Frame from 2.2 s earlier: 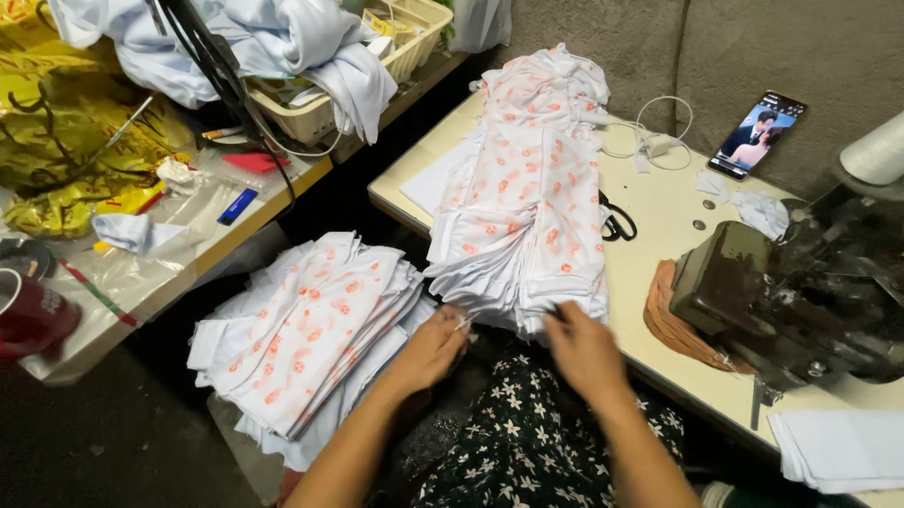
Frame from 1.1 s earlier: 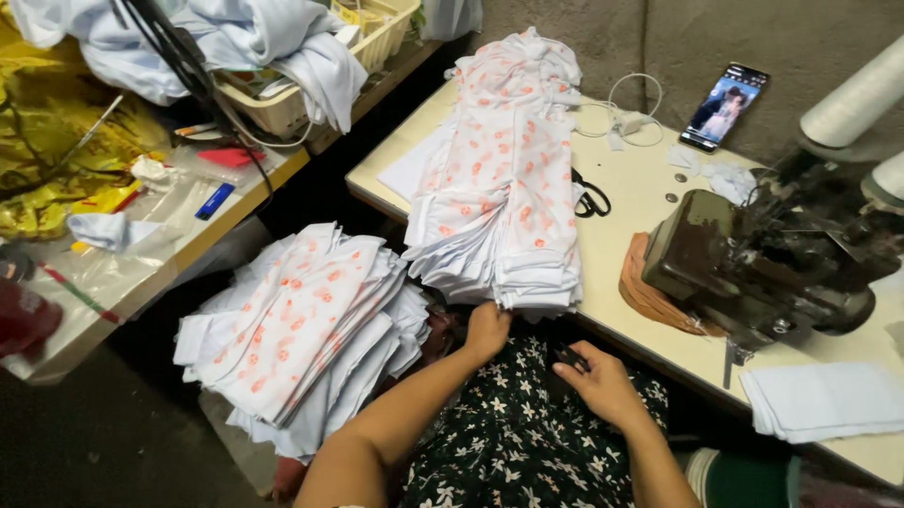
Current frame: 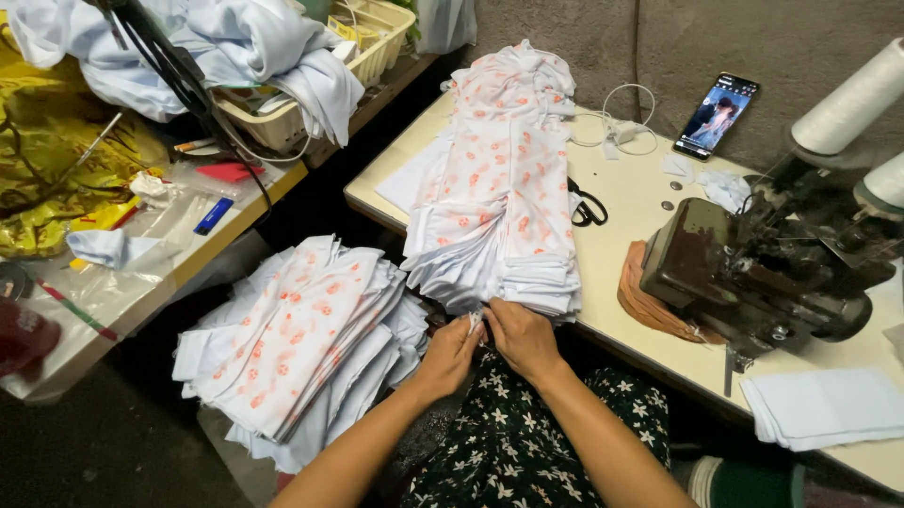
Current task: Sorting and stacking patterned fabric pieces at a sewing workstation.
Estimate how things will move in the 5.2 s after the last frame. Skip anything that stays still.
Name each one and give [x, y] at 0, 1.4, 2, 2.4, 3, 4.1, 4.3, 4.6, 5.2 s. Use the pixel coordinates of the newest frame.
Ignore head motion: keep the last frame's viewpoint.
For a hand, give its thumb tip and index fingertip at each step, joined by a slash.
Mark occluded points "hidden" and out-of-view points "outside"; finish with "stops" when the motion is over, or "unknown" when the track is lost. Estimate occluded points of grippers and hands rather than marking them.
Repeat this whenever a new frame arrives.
small black thread snips: hidden [530, 330] hidden hidden hidden [505, 328] [502, 330] [493, 325] hidden
bunch of white fabric scraps: [475, 322] [496, 316] [498, 323] [497, 322] [499, 329] [477, 317] [481, 315] [473, 315] [481, 314]
left hand: [480, 323]/[483, 341] [502, 315]/[507, 324] [503, 318]/[514, 328] [504, 323]/[512, 332] [504, 326]/[506, 340] [487, 317]/[486, 332] [488, 314]/[494, 321] [482, 319]/[482, 319] [487, 314]/[496, 321]
right hand: [485, 313]/[490, 309] [531, 340]/[537, 326] [515, 325]/[517, 321] [514, 326]/[520, 327] [516, 329]/[522, 333] [510, 337]/[519, 335] [504, 336]/[509, 325] [496, 330]/[499, 315] [505, 329]/[495, 315]

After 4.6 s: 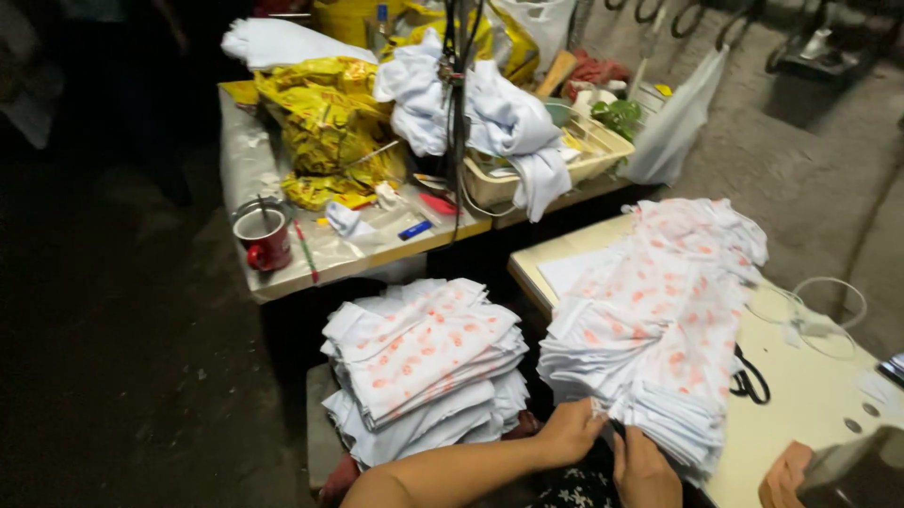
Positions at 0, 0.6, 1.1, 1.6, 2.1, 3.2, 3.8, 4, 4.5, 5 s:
small black thread snips: [616, 428] hidden hidden hidden hidden outside outside outside hidden hidden
bunch of white fabric scraps: [597, 408] [605, 411] [588, 424] [607, 433] [628, 442] outside hidden hidden hidden hidden
left hand: [607, 415]/[604, 417] [612, 413]/[616, 427] [599, 429]/[603, 443] [648, 447]/[637, 468] [635, 443]/[644, 456] outside outside outside outside [635, 287]/[603, 279]
right hand: [617, 433]/[626, 421] [626, 438]/[621, 419] [640, 476]/[649, 469] [675, 479]/[685, 473] [656, 459]/[662, 465] outside outside outside outside [774, 423]/[779, 396]

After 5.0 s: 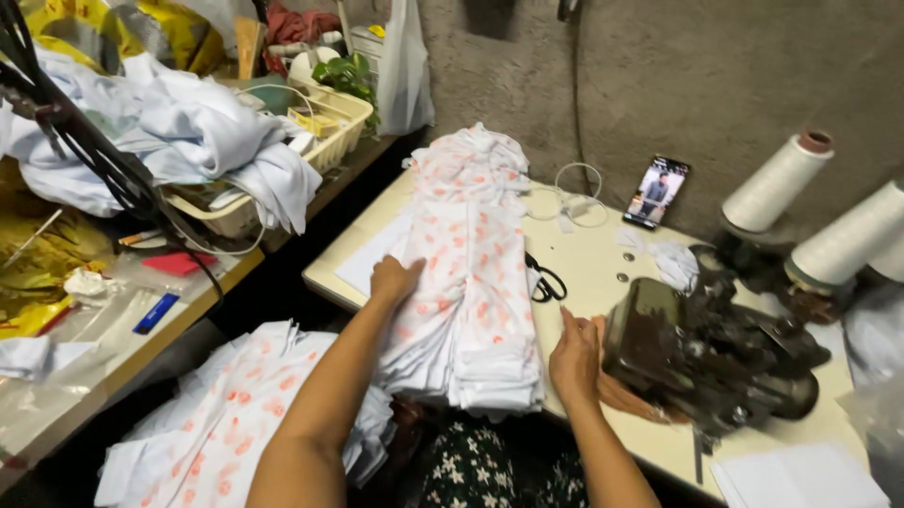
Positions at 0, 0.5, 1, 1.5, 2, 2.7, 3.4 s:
stack of orange-patterned white pants: [463, 296] [464, 296] [455, 297] [458, 304] [472, 319] [334, 454] [180, 350]
left hand: [422, 261]/[394, 264] [438, 258]/[410, 259] [447, 246]/[431, 221] [490, 309]/[512, 302] [511, 340]/[499, 281] [307, 391]/[279, 375] [64, 438]/[66, 365]
right hand: [566, 332]/[562, 307] [535, 306]/[549, 285] [447, 333]/[462, 294] [577, 297]/[536, 270] [533, 305]/[552, 279] [337, 470]/[292, 398] [471, 382]/[437, 351]

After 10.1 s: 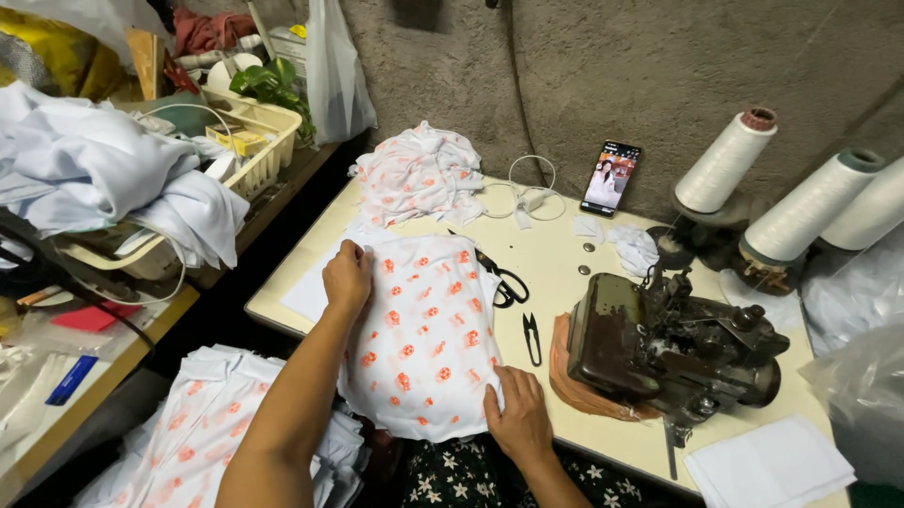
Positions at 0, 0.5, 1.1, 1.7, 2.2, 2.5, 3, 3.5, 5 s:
orange-patterned white fabric piece: [421, 336] [426, 339] [433, 353] [459, 377] [464, 387] [478, 395] [567, 418] hidden [414, 425]
orange-patterned white fabric piece: hidden hidden hidden hidden hidden hidden [408, 317] [422, 355] [417, 312]
left hand: [367, 253]/[359, 259] [388, 278]/[389, 276] [519, 362]/[509, 339] [515, 351]/[506, 345] [530, 370]/[519, 354] [527, 367]/[517, 351] [453, 287]/[459, 284] [336, 334]/[337, 319] [364, 289]/[365, 288]
right hand: [491, 386]/[495, 366] [491, 390]/[496, 369] [513, 407]/[530, 372] [548, 378]/[545, 378] [546, 375]/[548, 372] [572, 374]/[568, 373] [726, 462]/[732, 439] unknown

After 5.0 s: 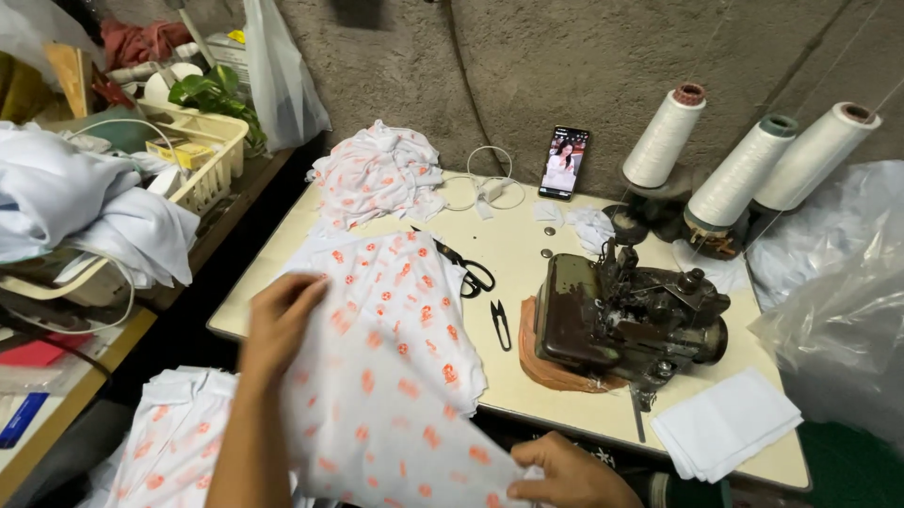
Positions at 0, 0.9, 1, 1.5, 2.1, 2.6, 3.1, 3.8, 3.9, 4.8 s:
orange-patterned white fabric piece: [388, 416] [567, 474] [564, 465] [528, 459] [412, 405] [415, 392] [414, 395] [465, 411] [473, 421] [504, 414]
left hand: [326, 288]/[328, 288] [577, 446]/[577, 443] [573, 424]/[572, 423] [535, 416]/[543, 415] [395, 282]/[390, 290] [404, 290]/[395, 293] [408, 289]/[409, 294] [388, 350]/[393, 340] [386, 365]/[391, 352] [425, 347]/[425, 341]
right hand: [511, 493]/[506, 495] [568, 426]/[573, 368] [573, 425]/[585, 363] [558, 451]/[547, 450] [466, 396]/[456, 384] [458, 384]/[462, 393] [458, 394]/[461, 392] [552, 436]/[545, 423] [565, 445]/[563, 435] [625, 430]/[626, 433]

